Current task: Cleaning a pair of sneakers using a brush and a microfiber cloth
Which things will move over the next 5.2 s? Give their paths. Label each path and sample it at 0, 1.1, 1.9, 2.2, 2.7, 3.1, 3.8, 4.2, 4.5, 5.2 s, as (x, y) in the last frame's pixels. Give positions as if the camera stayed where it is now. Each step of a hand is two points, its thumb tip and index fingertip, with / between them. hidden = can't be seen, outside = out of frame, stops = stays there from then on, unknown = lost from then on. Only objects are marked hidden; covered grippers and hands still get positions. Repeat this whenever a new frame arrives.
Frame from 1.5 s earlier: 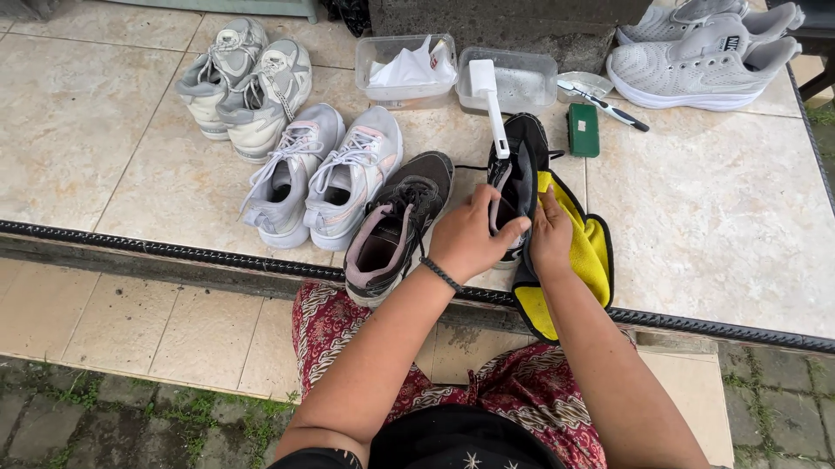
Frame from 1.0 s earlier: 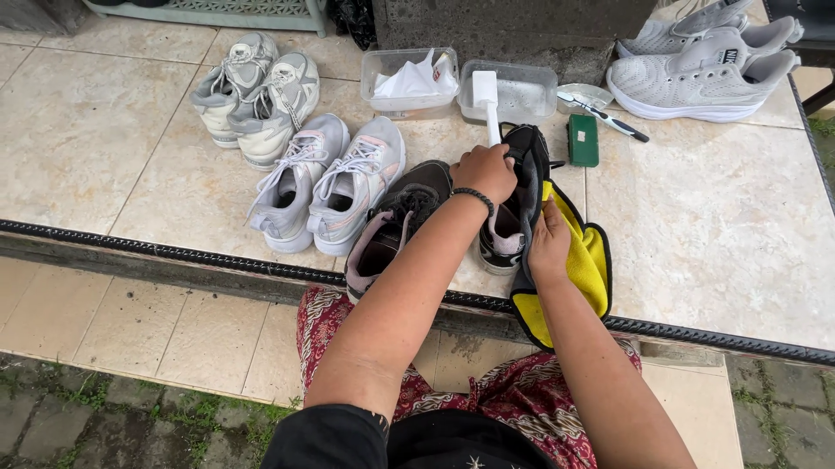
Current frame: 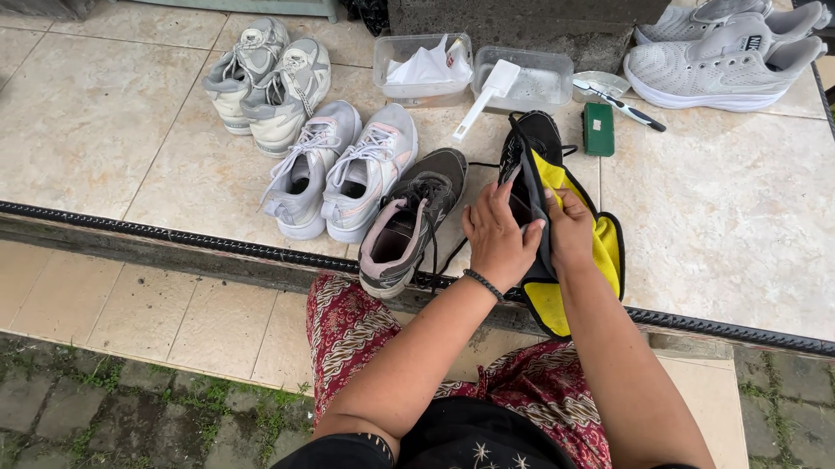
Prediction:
yellow microfiber cloth: (587, 244) (583, 231) (570, 230) (560, 220) (545, 237) (546, 237) (553, 237) stops
left hand: (539, 221)/(510, 183) (534, 217)/(496, 157) (512, 180)/(503, 172) (526, 174)/(495, 169) (516, 242)/(508, 215) (522, 242)/(511, 232) (523, 226)/(506, 238) (522, 234)/(513, 235) (520, 241)/(517, 232) (520, 244)/(528, 223)
right hand: (548, 188)/(545, 196) (509, 184)/(510, 178) (529, 185)/(536, 174) (542, 235)/(556, 221) (549, 231)/(546, 214) (528, 227)/(525, 236) stops

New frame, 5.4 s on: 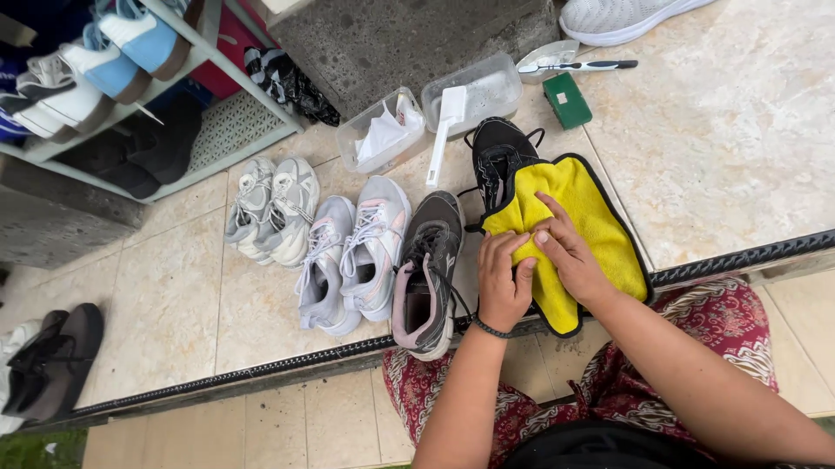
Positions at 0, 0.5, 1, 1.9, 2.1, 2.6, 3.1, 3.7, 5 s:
yellow microfiber cloth: (564, 237) (565, 233) (545, 224) (543, 250) (543, 252) (547, 252) (546, 243) (547, 242) (562, 248)
black sneaker with pink lining: (508, 180) (509, 177) (490, 172) (498, 190) (496, 191) (497, 189) (498, 191) (496, 189) (513, 179)
left hand: (530, 258)/(527, 235) (533, 251)/(526, 226) (531, 243)/(522, 221) (529, 257)/(529, 244) (531, 256)/(528, 243) (532, 257)/(529, 246) (517, 246)/(524, 240) (527, 252)/(519, 250) (492, 198)/(494, 197)
right hand: (538, 234)/(532, 241) (538, 227)/(531, 236) (538, 215)/(531, 225) (545, 240)/(540, 208) (540, 242)/(532, 216) (540, 243)/(536, 247) (549, 230)/(541, 215) (544, 231)/(532, 238) (566, 194)/(565, 192)

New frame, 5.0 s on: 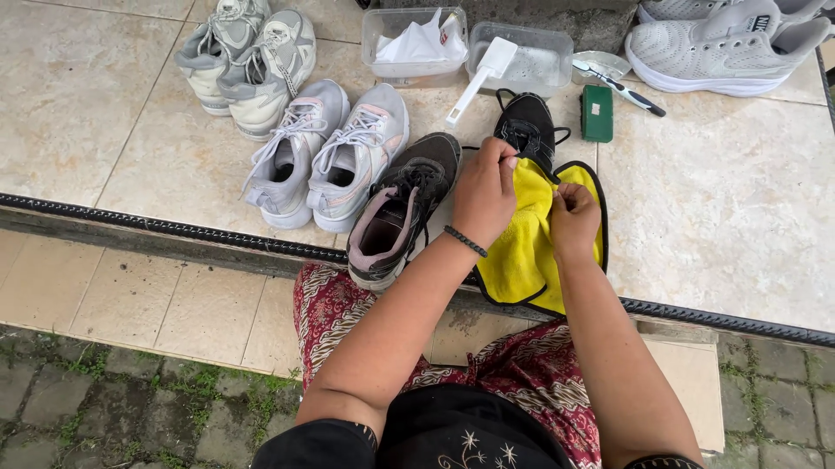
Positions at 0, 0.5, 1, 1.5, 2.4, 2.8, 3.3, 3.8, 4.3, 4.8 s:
yellow microfiber cloth: (535, 234) (526, 216) (530, 217) (534, 214) (530, 215) (531, 226) stops
black sneaker with pink lining: (526, 151) (525, 138) (526, 137) stops
left hand: (510, 157)/(511, 157) (526, 187)/(494, 154) (509, 182)/(496, 164) (514, 179)/(490, 173) (513, 176)/(491, 160) (515, 171)/(505, 166) (513, 180)/(497, 170) (512, 173)/(504, 164) (516, 177)/(517, 158) (517, 173)/(488, 154)
right hand: (555, 190)/(555, 188) (527, 178)/(540, 154) (516, 190)/(532, 158) (527, 189)/(531, 160) (525, 192)/(532, 164) (519, 184)/(523, 173) (521, 186)/(534, 173) (529, 181)/(532, 178) (520, 186)/(528, 178) (521, 180)/(541, 177)

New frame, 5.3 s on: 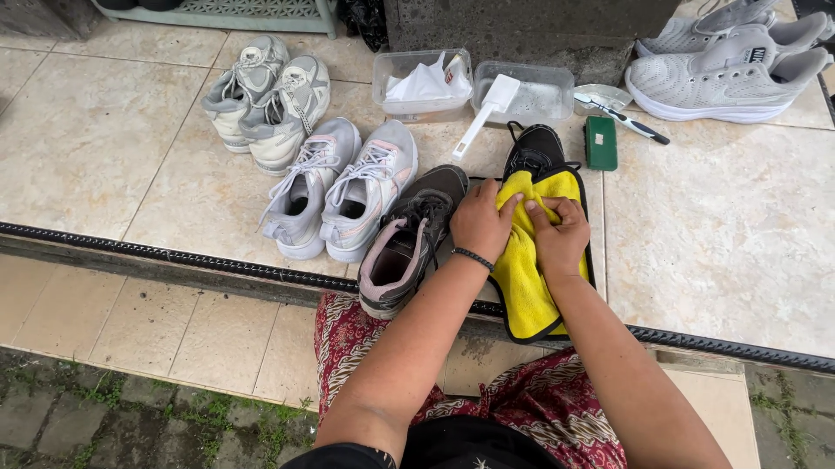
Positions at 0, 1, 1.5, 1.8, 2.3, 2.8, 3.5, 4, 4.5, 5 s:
yellow microfiber cloth: (535, 250) (530, 257) (529, 253) (523, 260) (527, 257) (533, 258) (531, 260) (521, 253) (576, 273) (567, 268)
black sneaker with pink lining: (535, 164) (529, 175) (528, 177) (530, 174) (532, 183) (529, 181) (534, 183) (531, 186) (505, 208) (509, 217)
left hand: (520, 194)/(498, 194) (529, 263)/(526, 228) (512, 251)/(522, 230) (513, 274)/(500, 219) (496, 279)/(492, 240) (522, 284)/(498, 221) (514, 282)/(509, 231) (517, 256)/(524, 231) (557, 304)/(548, 288) (556, 295)/(527, 276)
right hand: (530, 202)/(539, 203) (538, 243)/(534, 226) (540, 240)/(530, 241) (524, 256)/(541, 222) (499, 252)/(517, 256) (518, 248)/(522, 261) (518, 253)/(521, 261) (547, 253)/(544, 234) (605, 244)/(585, 234) (563, 244)/(564, 229)

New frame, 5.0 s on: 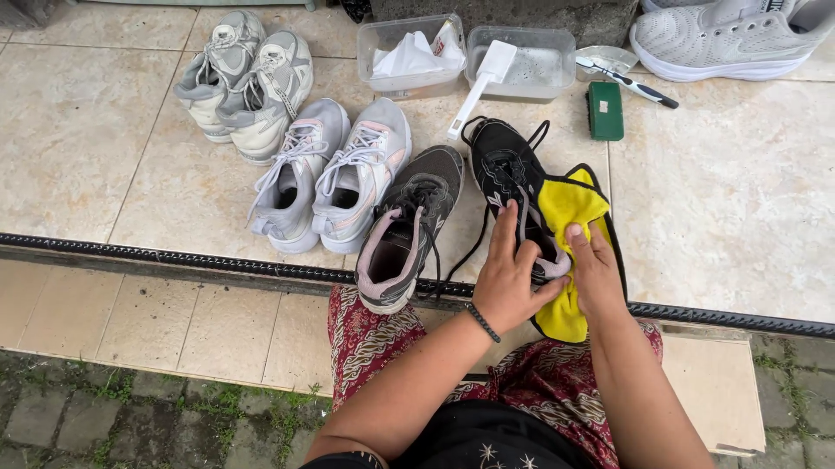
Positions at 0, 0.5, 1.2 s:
yellow microfiber cloth: (575, 245) (571, 244) (599, 247)
left hand: (565, 276)/(534, 257) (542, 265)/(515, 255) (515, 243)/(499, 233)
right hand: (571, 220)/(571, 204) (543, 236)/(538, 229) (647, 207)/(624, 200)

